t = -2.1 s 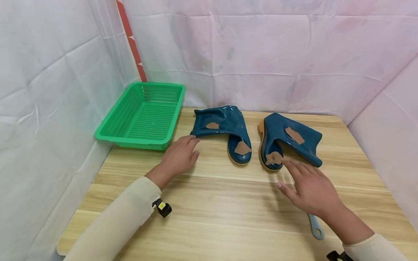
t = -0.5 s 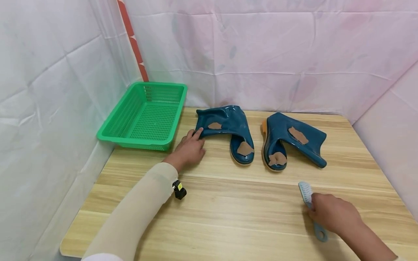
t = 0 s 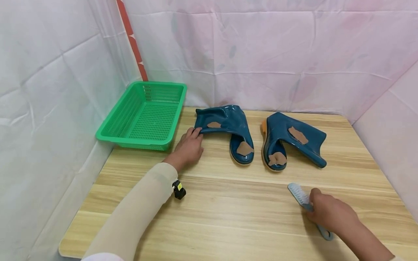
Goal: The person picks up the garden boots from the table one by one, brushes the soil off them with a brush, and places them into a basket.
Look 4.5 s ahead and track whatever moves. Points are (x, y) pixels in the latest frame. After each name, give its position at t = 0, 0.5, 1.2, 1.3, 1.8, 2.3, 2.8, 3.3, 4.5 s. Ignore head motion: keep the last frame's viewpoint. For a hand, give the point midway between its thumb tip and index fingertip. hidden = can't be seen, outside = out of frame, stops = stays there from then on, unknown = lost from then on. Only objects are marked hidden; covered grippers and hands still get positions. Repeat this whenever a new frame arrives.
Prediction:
dark teal rubber boot: (231, 125) (229, 123) (227, 133) (227, 134) (225, 148) (228, 152) stops
light blue scrub brush: (308, 207) (308, 208) (307, 207) (306, 207) (301, 200) (291, 193) (282, 186) (263, 176) (256, 180)
brown clump of soil: (245, 149) (249, 147) (234, 161) (234, 163) (228, 182) (234, 187) stops
left hand: (206, 140) (204, 123) (213, 107) (215, 107) (223, 111) (228, 119) (221, 111) (225, 111) (226, 115)
right hand: (316, 211) (317, 212) (315, 217) (314, 215) (307, 207) (296, 200) (286, 190) (266, 178) (259, 182)

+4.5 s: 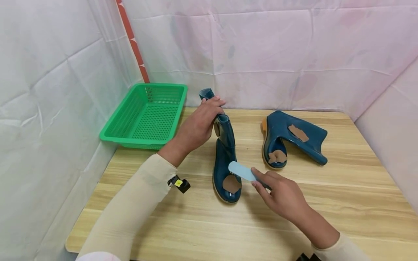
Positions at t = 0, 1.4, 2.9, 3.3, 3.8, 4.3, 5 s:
light blue scrub brush: (253, 178) (251, 179) (251, 188) (253, 189) (249, 184) (250, 190) (251, 182)
right hand: (257, 180) (256, 181) (255, 190) (258, 191) (253, 186) (253, 193) (256, 185)

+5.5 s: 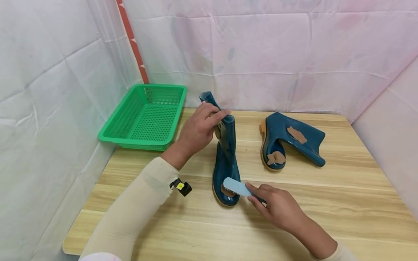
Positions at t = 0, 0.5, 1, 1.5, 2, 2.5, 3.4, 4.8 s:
light blue scrub brush: (248, 191) (252, 185) (245, 189) (253, 179) (244, 186) (245, 186) (246, 182) (249, 181)
right hand: (252, 194) (257, 188) (250, 191) (257, 182) (249, 188) (251, 187) (251, 184) (254, 185)

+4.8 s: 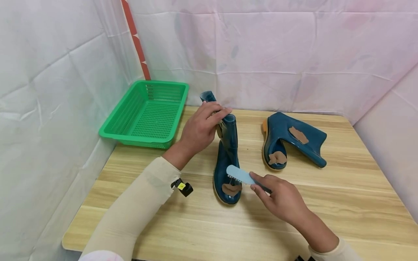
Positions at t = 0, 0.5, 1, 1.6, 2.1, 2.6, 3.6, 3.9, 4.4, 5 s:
dark teal rubber boot: (228, 153) (228, 153) (228, 153) (227, 153) (227, 153) (227, 153) (226, 153) (226, 152) (221, 153) (220, 148)
light blue scrub brush: (251, 181) (254, 188) (247, 188) (259, 183) (260, 181) (270, 181) (281, 172) stops
brown clump of soil: (231, 189) (232, 190) (233, 193) (242, 183) (244, 184) (249, 180) (256, 178) stops
left hand: (229, 113) (228, 113) (229, 113) (228, 113) (227, 113) (226, 113) (220, 114) (221, 114) (227, 112) (220, 102)
right hand: (255, 184) (260, 191) (253, 191) (266, 186) (267, 184) (276, 185) (288, 175) stops

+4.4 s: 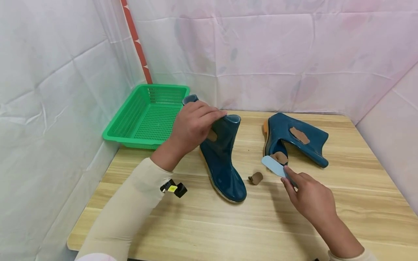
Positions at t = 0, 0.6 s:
left hand: (225, 113) (218, 103)

